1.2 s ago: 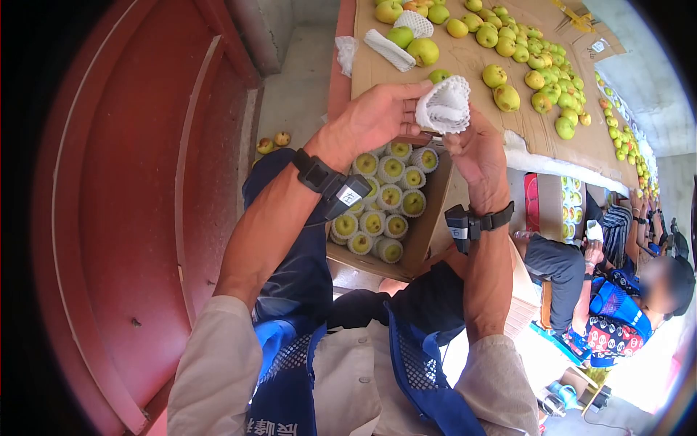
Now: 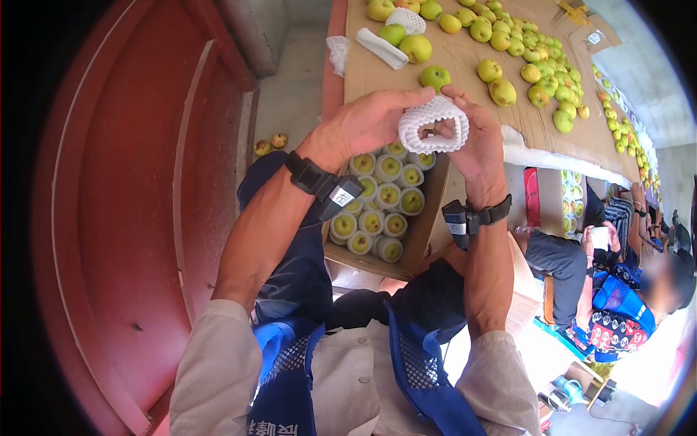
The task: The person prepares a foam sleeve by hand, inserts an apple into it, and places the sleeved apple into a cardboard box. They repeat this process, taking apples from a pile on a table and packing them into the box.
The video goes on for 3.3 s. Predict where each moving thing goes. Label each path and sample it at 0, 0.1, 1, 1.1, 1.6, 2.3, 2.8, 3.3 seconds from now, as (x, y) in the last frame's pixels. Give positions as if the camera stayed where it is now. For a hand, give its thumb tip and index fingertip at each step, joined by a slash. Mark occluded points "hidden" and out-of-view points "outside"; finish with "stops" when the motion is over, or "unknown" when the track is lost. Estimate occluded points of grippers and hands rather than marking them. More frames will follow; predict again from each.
white foam net sleeve: (433, 125) (432, 126) (385, 68) (381, 67) (362, 51) (374, 56) (375, 59) (382, 64)
green apple: (435, 78) (435, 78) (435, 78) (434, 77) (429, 70) (428, 104) (417, 103) (419, 104)
left hand: (426, 91)/(444, 92) (426, 95)/(445, 98) (362, 47)/(376, 46) (357, 48)/(372, 45) (336, 37)/(354, 32) (347, 40)/(366, 34) (349, 41)/(367, 37) (360, 45)/(376, 40)
right hand: (466, 100)/(446, 89) (460, 101)/(441, 92) (435, 90)/(454, 72) (428, 86)/(447, 66) (460, 74)/(437, 67) (429, 96)/(433, 98) (426, 95)/(427, 91) (428, 94)/(433, 90)

